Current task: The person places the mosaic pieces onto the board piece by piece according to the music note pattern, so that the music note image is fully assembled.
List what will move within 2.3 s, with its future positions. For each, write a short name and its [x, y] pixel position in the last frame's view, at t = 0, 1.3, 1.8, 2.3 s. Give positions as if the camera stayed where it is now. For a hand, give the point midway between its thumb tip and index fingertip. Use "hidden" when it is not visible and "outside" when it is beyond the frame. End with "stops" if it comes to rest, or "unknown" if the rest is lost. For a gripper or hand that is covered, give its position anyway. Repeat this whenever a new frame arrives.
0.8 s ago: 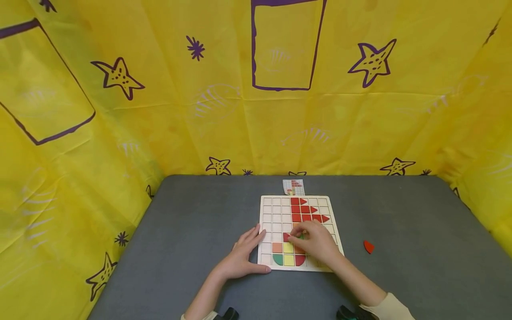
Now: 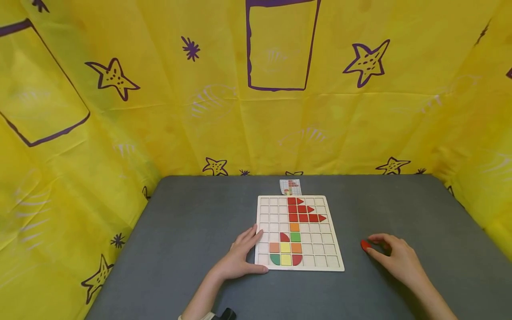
red quarter-circle mosaic piece: [365, 245] [337, 238] [291, 236] [275, 237]
right hand: [365, 247] [339, 243] [292, 241] [276, 240]

